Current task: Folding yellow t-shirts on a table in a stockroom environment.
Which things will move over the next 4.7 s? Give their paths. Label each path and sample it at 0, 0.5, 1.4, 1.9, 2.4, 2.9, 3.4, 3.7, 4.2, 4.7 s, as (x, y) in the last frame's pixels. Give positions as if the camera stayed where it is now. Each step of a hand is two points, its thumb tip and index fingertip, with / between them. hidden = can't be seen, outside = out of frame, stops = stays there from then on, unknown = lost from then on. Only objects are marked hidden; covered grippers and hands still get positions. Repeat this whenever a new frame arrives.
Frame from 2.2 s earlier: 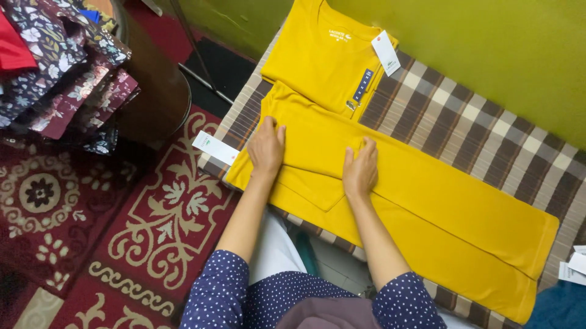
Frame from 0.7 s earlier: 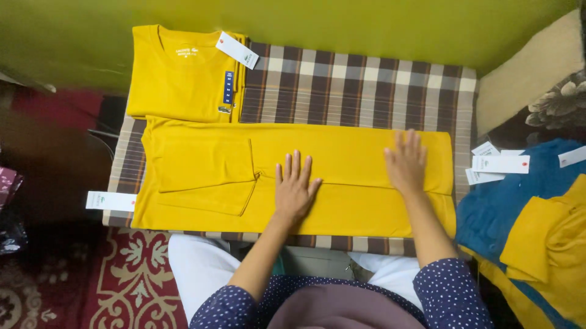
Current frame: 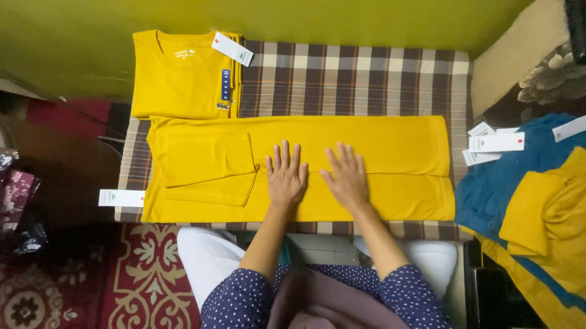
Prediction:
yellow long-sleeved t-shirt with white tag: (299, 170) (295, 168) (302, 170) (301, 168) (295, 159) (293, 157) (289, 163) (290, 172) (290, 171) (294, 175)
left hand: (307, 165)/(299, 144) (327, 201)/(312, 175) (178, 185)/(155, 179) (203, 155)/(181, 144) (151, 116)/(141, 116) (232, 138)/(216, 117) (301, 144)/(294, 124) (293, 139)/(282, 121) (292, 140)/(279, 121) (376, 192)/(370, 165)
right hand: (321, 172)/(327, 149) (399, 171)/(413, 154) (397, 176)/(412, 157) (397, 174)/(412, 156) (396, 169)/(409, 150) (395, 170)/(408, 151) (320, 133)/(316, 117) (353, 136)/(360, 115) (336, 153)/(344, 132) (428, 171)/(447, 161)

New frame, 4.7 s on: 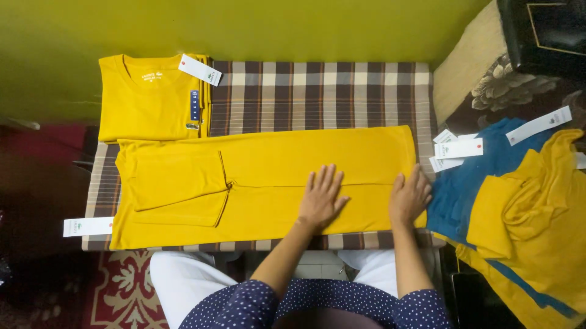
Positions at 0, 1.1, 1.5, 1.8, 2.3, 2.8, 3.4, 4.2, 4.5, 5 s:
yellow long-sleeved t-shirt with white tag: (270, 187) (243, 183) (243, 187) (243, 186) (246, 186) (240, 186) (242, 185) (243, 180) (220, 182) (220, 183)
left hand: (350, 200)/(343, 174) (329, 153)/(320, 145) (349, 185)/(350, 167) (341, 225)/(338, 203) (326, 220)/(320, 200) (331, 223)/(326, 202) (326, 226)/(324, 213) (367, 161)/(348, 146) (307, 137)/(299, 129) (260, 142)/(258, 146)
right hand: (401, 176)/(418, 165) (326, 194)/(331, 172) (352, 168)/(351, 147) (313, 148)/(319, 130) (328, 190)/(338, 169) (332, 197)/(340, 176) (309, 147)/(318, 126) (344, 207)/(347, 204) (293, 215)/(290, 211) (269, 225)/(265, 219)

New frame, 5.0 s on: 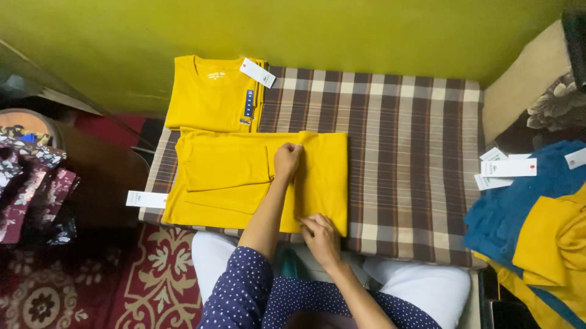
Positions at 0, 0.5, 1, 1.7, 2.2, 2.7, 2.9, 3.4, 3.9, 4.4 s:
yellow long-sleeved t-shirt with white tag: (260, 181) (258, 182) (259, 181) (255, 185) (257, 178) (253, 184) (253, 183) (259, 180) (312, 192) (320, 188)
left hand: (301, 146)/(298, 150) (312, 159)/(309, 144) (319, 149)/(310, 131) (303, 221)/(294, 197) (316, 184)/(315, 170) (338, 165)/(323, 144) (355, 165)/(346, 143) (310, 136)/(311, 134) (396, 194)/(389, 171) (274, 151)/(259, 138)
right hand: (302, 228)/(299, 221) (328, 192)/(327, 177) (323, 155)/(328, 136) (299, 211)/(293, 190) (304, 222)/(297, 206) (299, 224)/(302, 204) (305, 228)/(305, 210) (331, 208)/(343, 219) (413, 224)/(422, 211) (299, 177)/(297, 159)

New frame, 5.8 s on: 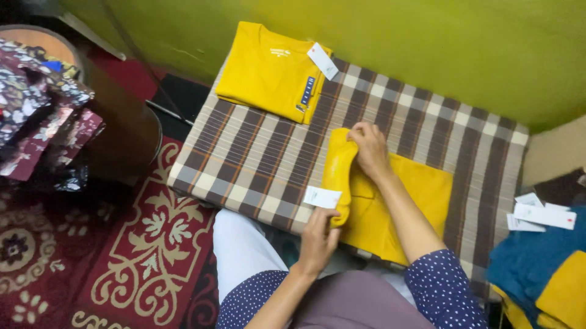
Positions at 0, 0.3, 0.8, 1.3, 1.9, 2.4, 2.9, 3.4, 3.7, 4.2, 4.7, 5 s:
yellow long-sleeved t-shirt with white tag: (385, 201) (402, 213) (407, 219) (407, 221) (398, 222) (395, 222) (393, 218) (381, 220) (381, 223) (386, 230) (384, 223) (387, 229)
left hand: (334, 227)/(337, 217) (421, 270)/(427, 265) (433, 279)/(433, 274) (407, 190)/(406, 173) (402, 179)/(395, 161) (376, 170)/(379, 161) (380, 219)/(386, 197) (366, 193)/(356, 171) (341, 190)/(328, 196) (345, 198)/(336, 201) (345, 164)/(338, 158) (395, 221)/(389, 196)
right hand: (356, 144)/(349, 140) (443, 193)/(453, 184) (441, 197)/(456, 183) (403, 191)/(409, 175) (410, 189)/(424, 177) (431, 241)/(440, 241) (371, 229)/(380, 210) (366, 239)/(385, 219) (407, 254)/(420, 260) (424, 243)/(423, 234) (397, 240)/(410, 228) (407, 231)/(424, 221)

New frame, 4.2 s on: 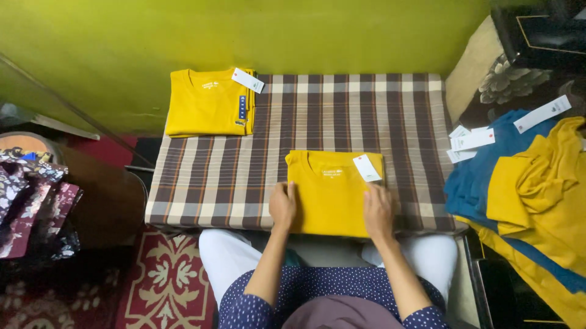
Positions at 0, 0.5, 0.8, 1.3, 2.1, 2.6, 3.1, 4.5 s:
left hand: (292, 182)/(289, 188) (288, 154)/(282, 152) (337, 183)/(326, 165) (332, 177)/(325, 159) (302, 184)/(294, 184) (293, 192)/(290, 200) (300, 202)/(291, 210) (340, 186)/(341, 171)
right hand: (367, 191)/(366, 184) (349, 199)/(357, 185) (356, 188)/(368, 174) (333, 186)/(335, 167) (283, 161)/(293, 159) (283, 152)/(291, 152) (287, 173)/(287, 154) (347, 198)/(352, 180)

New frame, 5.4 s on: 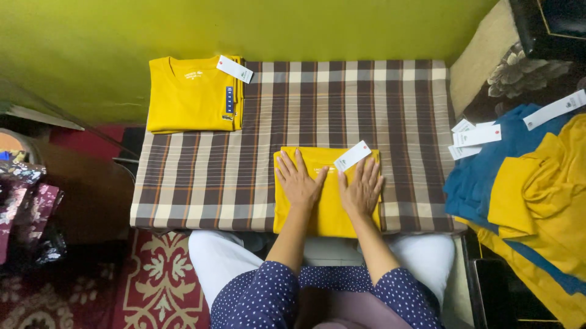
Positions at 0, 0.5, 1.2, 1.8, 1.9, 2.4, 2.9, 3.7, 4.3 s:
left hand: (329, 169)/(297, 150) (292, 187)/(274, 172) (277, 189)/(265, 182) (302, 190)/(287, 170) (332, 196)/(326, 175) (323, 187)/(311, 166) (317, 164)/(294, 146) (308, 178)/(287, 162) (293, 202)/(278, 185)
right hand: (341, 175)/(363, 159) (343, 181)/(355, 163) (343, 180)/(355, 162) (344, 183)/(355, 165) (343, 186)/(351, 168) (333, 194)/(339, 175) (346, 172)/(357, 154) (343, 180)/(351, 160) (348, 205)/(356, 184)

